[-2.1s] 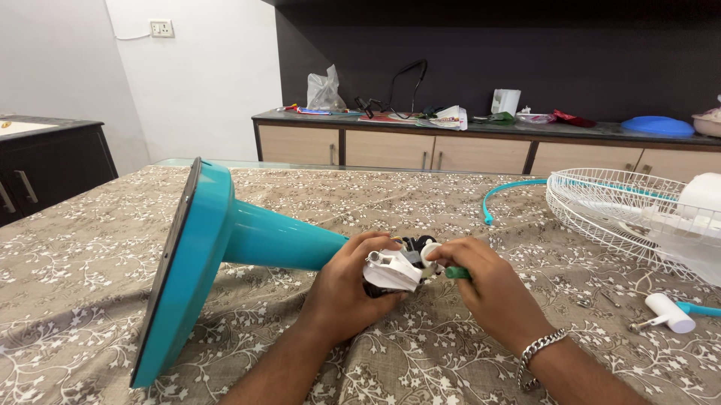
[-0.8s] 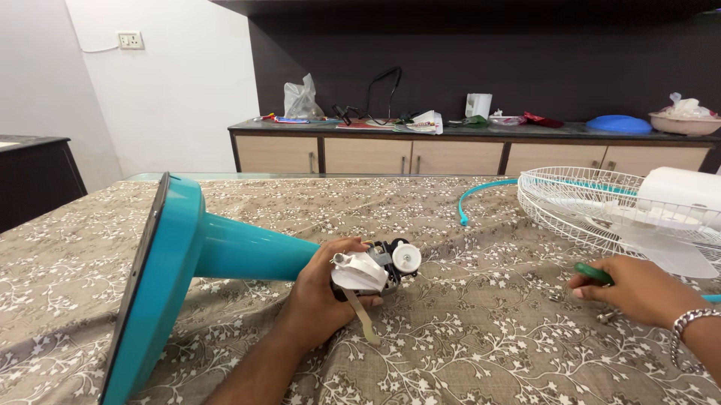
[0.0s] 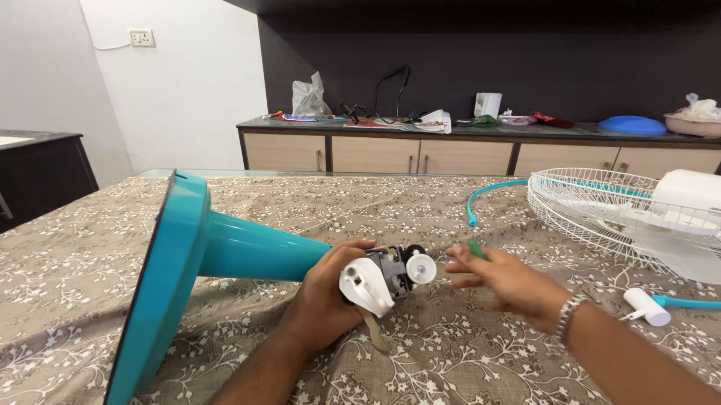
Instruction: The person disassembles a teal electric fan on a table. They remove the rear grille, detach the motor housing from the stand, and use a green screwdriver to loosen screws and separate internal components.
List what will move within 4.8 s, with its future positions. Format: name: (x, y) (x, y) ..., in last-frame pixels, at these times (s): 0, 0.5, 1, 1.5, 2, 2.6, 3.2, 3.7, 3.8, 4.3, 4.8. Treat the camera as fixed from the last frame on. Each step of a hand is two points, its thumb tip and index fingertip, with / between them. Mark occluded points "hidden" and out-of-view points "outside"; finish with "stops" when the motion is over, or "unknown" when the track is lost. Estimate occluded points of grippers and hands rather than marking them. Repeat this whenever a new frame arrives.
fan motor with black gearbox: (400, 269) (401, 268) (391, 269) (394, 287) (408, 293) (396, 266) (393, 264) (396, 264) (395, 271) (387, 277) (376, 275)
green screwdriver: (479, 253) (445, 284) (443, 276) (438, 267) (442, 262) (459, 266) (440, 260) (450, 250) (463, 258) (463, 255) (431, 246)
white plastic neck bracket: (365, 287) (375, 301) (344, 293) (343, 357) (343, 357) (347, 334) (349, 329) (341, 325) (329, 328) (308, 320) (299, 297)
left hand: (379, 308)/(372, 257) (376, 310)/(379, 261) (345, 295)/(372, 246) (352, 297)/(368, 230) (389, 342)/(397, 265) (392, 310)/(405, 240) (392, 304)/(404, 237) (388, 306)/(397, 245) (385, 316)/(405, 250) (369, 315)/(410, 255) (350, 295)/(399, 250)
right hand: (459, 246)/(453, 264) (431, 249)/(413, 267) (430, 246)/(412, 255) (425, 259)/(409, 263) (427, 259)/(410, 268) (455, 239)/(434, 249) (411, 269)/(422, 269) (441, 241)/(437, 260) (461, 235)/(445, 250) (475, 220)/(461, 245) (445, 233)/(433, 245)

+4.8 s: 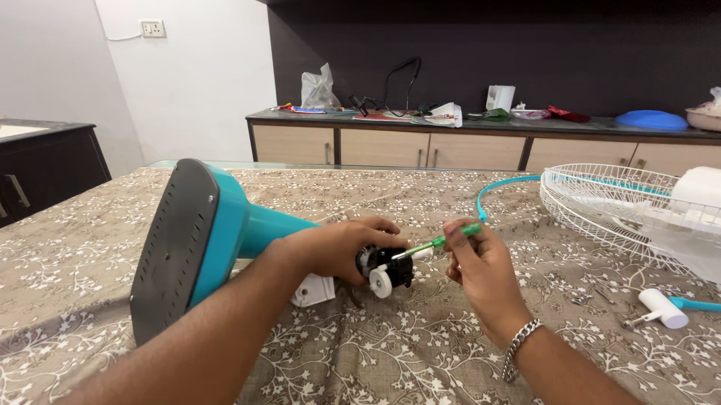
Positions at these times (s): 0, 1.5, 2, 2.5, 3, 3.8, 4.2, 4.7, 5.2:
teal fan stand: (223, 236) (194, 220) (191, 211) (196, 208) (217, 217) stops
fan motor with black gearbox: (385, 268) (374, 260) (378, 258) (378, 260) (378, 257) (392, 268) (379, 257) (397, 241) (407, 265)
green screwdriver: (442, 241) (418, 263) (420, 259) (421, 260) (428, 259) (445, 239) (452, 237) (472, 234) (478, 239)
left hand: (360, 287)/(410, 244) (279, 256)/(302, 212) (251, 242)/(282, 210) (264, 223)/(278, 191) (322, 250)/(337, 210) (385, 306)/(393, 240) (384, 282)/(368, 229) (411, 269)/(372, 210) (418, 296)/(389, 232)
right hand: (456, 228)/(444, 240) (386, 285)/(417, 264) (392, 279)/(420, 271) (390, 279)/(420, 270) (398, 274)/(419, 265) (449, 240)/(443, 238) (444, 246)/(438, 233) (444, 245)/(462, 235) (445, 245)/(468, 239)

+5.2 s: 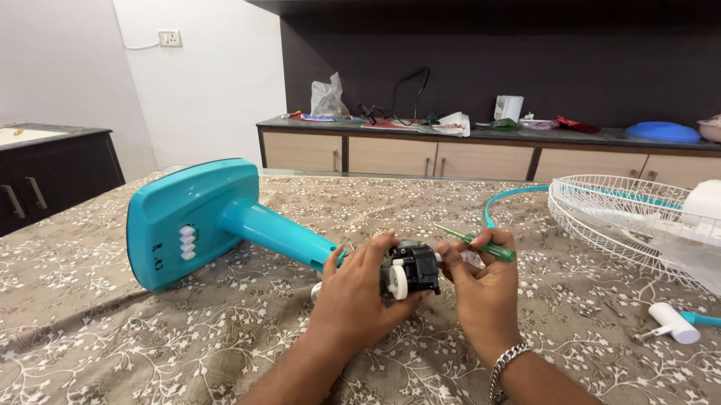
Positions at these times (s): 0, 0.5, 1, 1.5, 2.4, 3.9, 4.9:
fan motor with black gearbox: (410, 270) (405, 268) (377, 254) (401, 268) (396, 272) (396, 280) (382, 276)
green screwdriver: (480, 244) (480, 239) (472, 223) (436, 245) (422, 244) hidden hidden
left hand: (421, 301)/(391, 237) (412, 303)/(382, 234) (394, 286)/(352, 231) (404, 300)/(380, 236) (406, 305)/(381, 236) (404, 309)/(388, 244) (397, 303)/(373, 247)
right hand: (448, 250)/(471, 244) (470, 240)/(467, 232) (468, 233)/(472, 205) (428, 255)/(436, 239) (411, 258)/(418, 217) (428, 259)/(432, 279) (390, 238)/(380, 250)

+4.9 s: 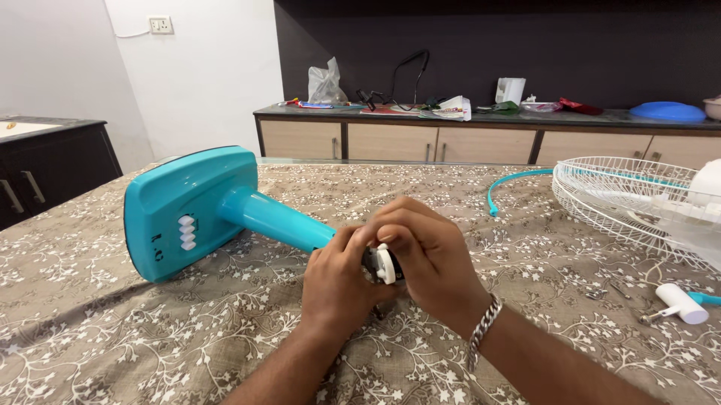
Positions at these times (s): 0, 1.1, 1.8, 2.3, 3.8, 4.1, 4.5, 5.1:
fan motor with black gearbox: (383, 263) (382, 257) (390, 264) (393, 253) stops
green screwdriver: hidden (405, 232) (384, 261) (419, 211) (406, 215) (404, 223) (406, 223) (389, 225)
right hand: (392, 223)/(382, 236) (389, 219)/(410, 217) (383, 269)/(366, 258) (408, 211)/(419, 203) (394, 230)/(390, 200) (403, 234)/(399, 209) (396, 237)/(394, 202) (399, 222)/(379, 188)

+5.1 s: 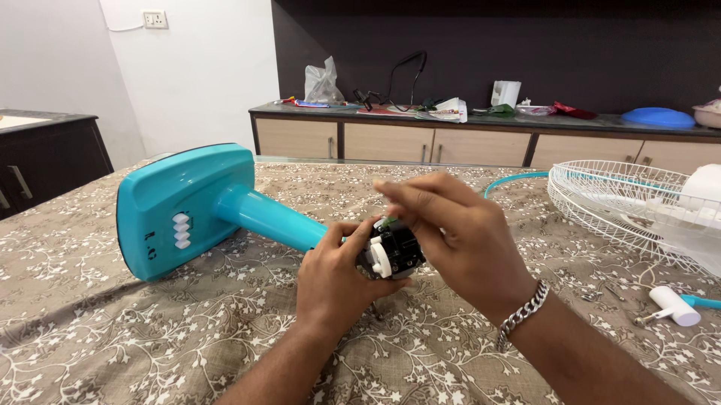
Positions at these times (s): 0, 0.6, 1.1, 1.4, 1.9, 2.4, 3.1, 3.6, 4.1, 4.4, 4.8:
fan motor with black gearbox: (392, 250) (386, 249) (392, 249) (393, 250) (395, 251) (400, 252) (402, 256) (404, 259) (403, 264) (409, 267) (403, 257)
green screwdriver: (391, 220) (395, 217) (416, 211) (413, 216) (415, 213) (463, 251) (433, 271) stops
left hand: (406, 286)/(374, 218) (405, 286)/(373, 217) (406, 286)/(374, 217) (407, 287)/(375, 218) (407, 288)/(376, 218) (408, 290)/(383, 217) (408, 282)/(389, 221) (399, 289)/(391, 225) (397, 294)/(392, 227) (402, 295)/(392, 236) (396, 291)/(391, 220)
right hand: (401, 218)/(381, 183) (394, 224)/(381, 172) (406, 225)/(414, 187) (408, 228)/(407, 200) (404, 225)/(407, 202) (466, 269)/(468, 264) (432, 256)/(415, 273) (437, 257)/(426, 267) (434, 255)/(421, 268) (445, 260)/(427, 278) (440, 264)/(424, 278)

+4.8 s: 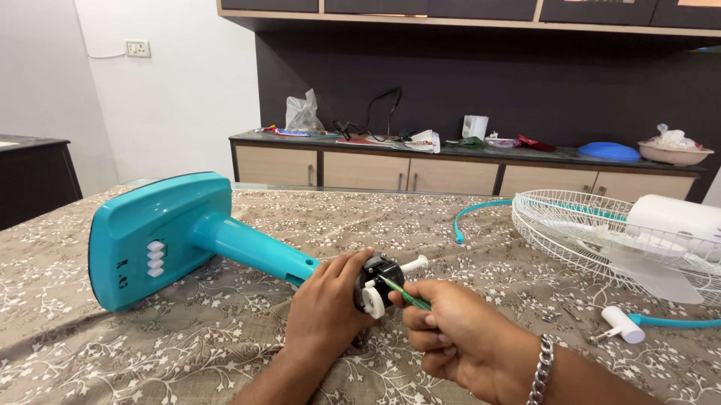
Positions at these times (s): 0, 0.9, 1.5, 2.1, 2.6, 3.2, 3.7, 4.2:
fan motor with black gearbox: (379, 285) (378, 291) (376, 287) (372, 286) (369, 287) (334, 247) (350, 256) (371, 271)
green screwdriver: (408, 297) (399, 291) (388, 277) (381, 276) (389, 279) (434, 252) (438, 247) (403, 248)
left hand: (372, 318)/(367, 250) (370, 318)/(369, 255) (371, 314)/(371, 253) (367, 312)/(365, 253) (368, 308)/(358, 253) (358, 274)/(311, 229) (371, 286)/(328, 234) (383, 308)/(352, 238)
right hand: (412, 292)/(397, 305) (401, 284)/(389, 298) (394, 279)/(405, 304) (385, 287)/(395, 274) (380, 284)/(383, 269) (431, 248)/(438, 244) (433, 245)/(436, 243) (386, 258)/(392, 246)

